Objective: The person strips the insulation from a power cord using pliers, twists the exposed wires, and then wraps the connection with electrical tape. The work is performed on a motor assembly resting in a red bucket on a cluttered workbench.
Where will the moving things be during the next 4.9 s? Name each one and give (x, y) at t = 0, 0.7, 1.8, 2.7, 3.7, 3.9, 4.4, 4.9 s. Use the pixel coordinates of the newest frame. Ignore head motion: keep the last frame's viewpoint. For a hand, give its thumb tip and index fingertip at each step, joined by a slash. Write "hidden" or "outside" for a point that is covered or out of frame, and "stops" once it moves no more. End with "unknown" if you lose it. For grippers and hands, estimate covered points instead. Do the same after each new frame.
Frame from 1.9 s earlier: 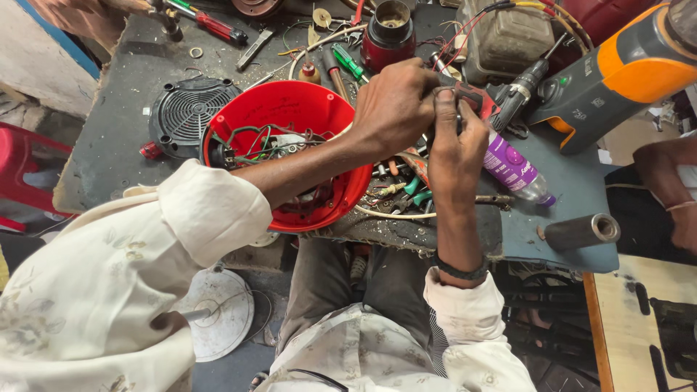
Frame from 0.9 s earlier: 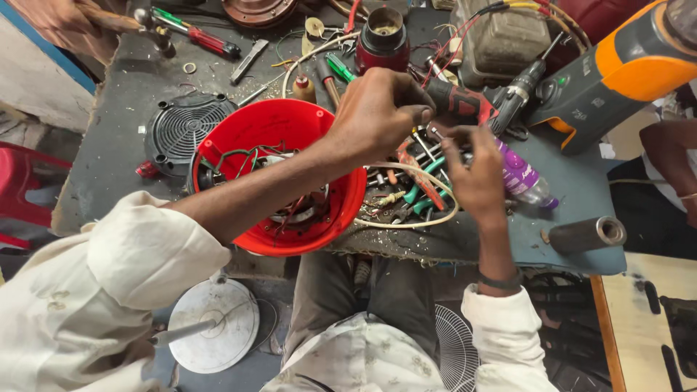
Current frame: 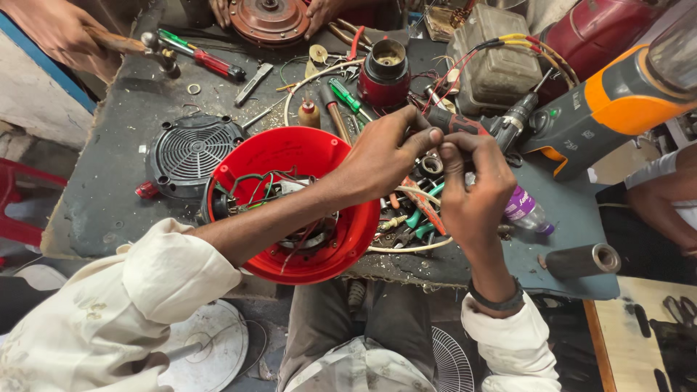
white power cord: (419, 193) (421, 194) (392, 193) (369, 159) (407, 203) (407, 202) stops
black electrical tape roll: (431, 164) (431, 164) (431, 164) (431, 164) (431, 164) (431, 161) (432, 152) (419, 140)
left hand: (433, 134)/(424, 140) (443, 138)/(431, 146) (203, 238)/(195, 230) (315, 222)/(323, 184) (404, 162)/(403, 146) (417, 158)/(419, 144) (410, 157)/(415, 148) (407, 157)/(417, 145)
right hand: (446, 143)/(452, 141) (442, 150)/(449, 148) (447, 241)/(450, 235) (456, 245)/(461, 240) (444, 193)/(445, 179) (427, 183)/(426, 166) (443, 154)/(445, 154) (430, 149)/(452, 138)

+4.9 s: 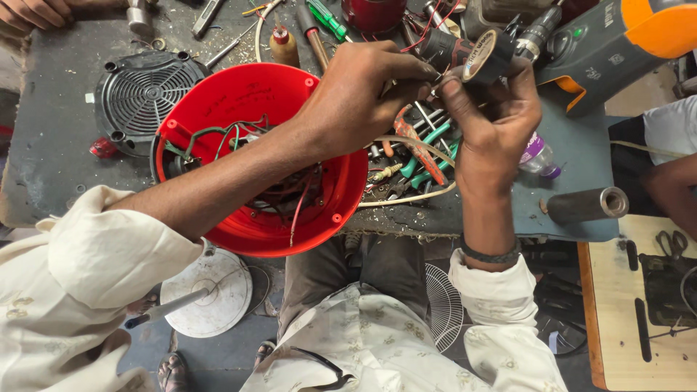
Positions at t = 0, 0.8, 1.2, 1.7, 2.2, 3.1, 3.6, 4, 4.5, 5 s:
white power cord: (405, 140) (405, 138) (407, 140) (406, 140) (406, 141) (383, 137) (398, 136) (403, 137) (399, 138) (395, 137)
black electrical tape roll: (486, 58) (469, 94) (492, 52) (493, 49) (474, 69) (441, 85) (487, 80) (480, 60) (481, 83) (476, 80)
left hand: (418, 91)/(431, 75) (428, 78)/(429, 68) (427, 80)/(426, 67) (412, 60)/(421, 47) (417, 61)/outside (409, 51)/(418, 43) (430, 64)/(424, 60) (441, 78)/(432, 67) (433, 80)/(431, 69) (435, 86)/(431, 58)
right hand: (448, 79)/(475, 64) (462, 79)/(480, 77) (459, 72)/(477, 62) (459, 67)/(460, 60) (464, 64)/(458, 39) (413, 107)/(414, 95) (466, 96)/(455, 87) (463, 78)/(448, 66) (457, 111)/(449, 91) (434, 107)/(443, 95)

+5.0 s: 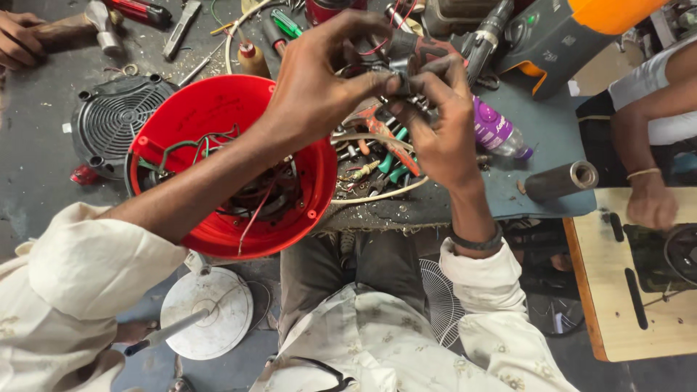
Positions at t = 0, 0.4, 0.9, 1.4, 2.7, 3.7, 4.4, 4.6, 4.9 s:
white power cord: (368, 136) (363, 139) (363, 134) (320, 126) (387, 221) (383, 223) (371, 223) stops
red bucket-shaped motor housing: (232, 167) (232, 167) (232, 167) (259, 175) (250, 181) stops
left hand: (387, 84)/(381, 57) (383, 67)/(375, 58) (404, 37)/(398, 45) (398, 23)/(397, 31) (355, 76)/(330, 34) (311, 70)/(310, 80) (325, 109)/(330, 83) (330, 117)/(332, 92) (316, 91)/(322, 68)
right hand: (392, 104)/(399, 92) (394, 73)/(386, 73) (412, 46)/(386, 69) (463, 92)/(463, 76) (340, 92)/(344, 63) (341, 81)/(326, 35) (345, 79)/(352, 75) (343, 76)/(353, 71) (337, 77)/(337, 61)

